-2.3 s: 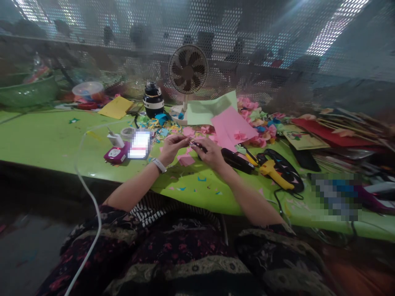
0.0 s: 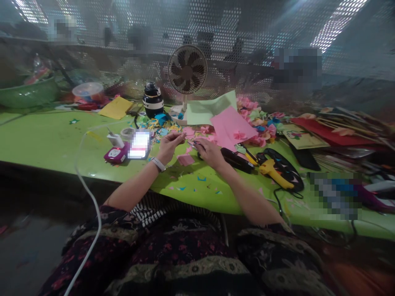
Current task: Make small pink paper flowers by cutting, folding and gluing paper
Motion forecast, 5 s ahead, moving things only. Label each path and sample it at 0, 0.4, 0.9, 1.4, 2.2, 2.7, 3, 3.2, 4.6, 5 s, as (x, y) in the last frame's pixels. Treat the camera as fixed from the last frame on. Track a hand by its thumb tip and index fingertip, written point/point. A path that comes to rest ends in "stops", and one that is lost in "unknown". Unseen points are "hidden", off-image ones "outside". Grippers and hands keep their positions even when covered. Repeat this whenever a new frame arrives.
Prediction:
dark blue pen: (199, 146) (206, 142) (205, 145) (205, 144) hidden hidden hidden (230, 141) (200, 140) (196, 145)
small pink paper flower: (187, 137) (195, 141) (195, 143) (194, 142) (193, 144) (189, 140) (186, 139) (181, 132) (192, 140) (193, 142)
left hand: (185, 134)/(182, 136) (195, 144)/(192, 143) (196, 146)/(196, 144) (193, 143)/(195, 139) (192, 143)/(192, 144) (187, 142)/(189, 140) (185, 140)/(186, 139) (181, 135)/(180, 134) (191, 144)/(188, 142) (191, 145)/(188, 143)
right hand: (193, 144)/(190, 142) (197, 140)/(198, 138) (196, 142)/(196, 143) (197, 141)/(196, 141) unknown

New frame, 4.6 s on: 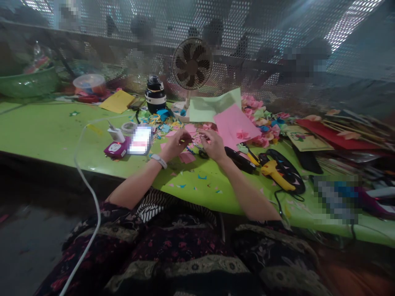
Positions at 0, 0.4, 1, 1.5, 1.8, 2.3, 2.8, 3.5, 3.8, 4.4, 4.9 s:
dark blue pen: (202, 137) (198, 142) (190, 150) stops
small pink paper flower: (194, 137) (194, 139) (205, 129) (212, 133) (206, 140) (205, 141) (229, 136) (229, 140) (218, 133) (210, 133) (203, 137)
left hand: (193, 141)/(190, 139) (193, 142)/(190, 140) (192, 141)/(188, 137) (187, 133)/(183, 131) (185, 132)/(182, 130) (186, 131)/(182, 129) (188, 133)/(186, 133) (188, 135)/(187, 134) (190, 137)/(188, 136) (187, 135)/(187, 134) (186, 133)/(185, 132)
right hand: (200, 137)/(194, 131) (197, 141)/(189, 137) (206, 136)/(200, 129) (215, 133)/(212, 135) (208, 140)/(207, 143) (207, 142)/(207, 144) (231, 135)/(230, 136) (229, 141)/(229, 142) (220, 138)/(216, 136) (213, 137)/(210, 138) (202, 139)/(200, 139)

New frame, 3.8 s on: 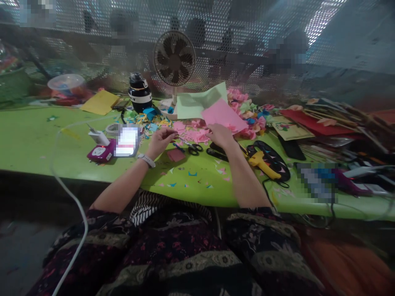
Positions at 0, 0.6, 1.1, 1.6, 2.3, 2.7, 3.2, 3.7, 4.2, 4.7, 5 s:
dark blue pen: (179, 148) (179, 148) (179, 148) (178, 146) (183, 144) stops
small pink paper flower: (206, 129) (199, 129) (192, 133) hidden hidden hidden hidden hidden hidden hidden hidden
left hand: (178, 134)/(176, 134) (175, 133)/(175, 132) (174, 131)/(172, 130) (173, 132)/(172, 131) (171, 133)/(172, 131) (165, 123)/(163, 122) (173, 143)/(174, 142) (171, 142)/(173, 142) (171, 142)/(172, 143) (168, 135)/(169, 136) (168, 135)/(170, 136)
right hand: (209, 134)/(205, 131) (202, 133)/(199, 135) (190, 136)/(189, 136) (184, 147)/(182, 148) (177, 153)/(179, 151) (184, 137)/(184, 139) (189, 133)/(189, 135) (207, 130)/(205, 130) (203, 136)/(204, 136) (201, 141)/(203, 141) (206, 135)/(206, 134)

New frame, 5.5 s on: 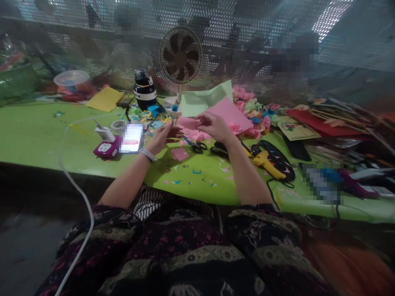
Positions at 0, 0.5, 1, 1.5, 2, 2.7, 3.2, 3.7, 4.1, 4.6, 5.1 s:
small pink paper sheet: (188, 123) (182, 132) (184, 131) (183, 133) (183, 132) (185, 135) (185, 133) (184, 134) (190, 125) (185, 135) (184, 133)
left hand: (175, 122)/(179, 131) (180, 130)/(178, 130) (181, 129)/(183, 129) (188, 136)/(186, 132) (187, 137)/(186, 134) (188, 139)/(186, 135) (185, 136)/(182, 127) (186, 139)/(184, 129) (180, 127)/(178, 124) (183, 130)/(180, 131) (183, 135)/(180, 134)
right hand: (197, 129)/(194, 121) (191, 135)/(181, 129) (188, 134)/(187, 134) (189, 132)/(193, 134) (189, 132)/(193, 136) (190, 131)/(196, 138) (190, 131)/(197, 139) (187, 136)/(194, 141) (194, 124)/(198, 134) (182, 139)/(184, 145) (188, 141)/(183, 137)

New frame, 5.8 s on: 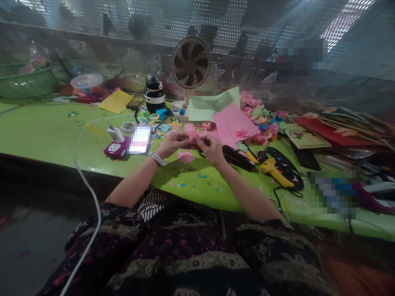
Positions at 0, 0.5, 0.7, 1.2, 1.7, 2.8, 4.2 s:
small pink paper sheet: (193, 138) (194, 142) (194, 142) (194, 142) (194, 143) (196, 144) (188, 131)
left hand: (194, 142)/(193, 139) (196, 142)/(196, 142) (196, 143)/(195, 143) (195, 142)/(195, 143) (195, 145)/(193, 147) (197, 147)/(194, 147) (190, 134)/(185, 135)
right hand: (195, 138)/(197, 142) (195, 137)/(198, 142) (195, 137)/(199, 143) (195, 138)/(200, 143) (195, 138)/(200, 145) (197, 139)/(195, 132) (203, 154)/(204, 149)

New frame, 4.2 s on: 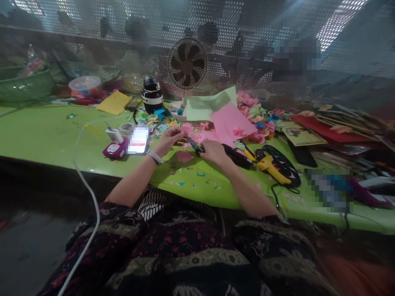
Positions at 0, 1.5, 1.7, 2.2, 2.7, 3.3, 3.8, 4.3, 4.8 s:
black-handled scissors: (200, 149) (194, 140) stops
left hand: (188, 133)/(184, 135) (185, 128)/(182, 131) stops
right hand: (202, 153)/(203, 148) (189, 147)/(199, 145) (189, 146)/(198, 145) (190, 146)/(197, 146) (190, 144)/(199, 146) stops

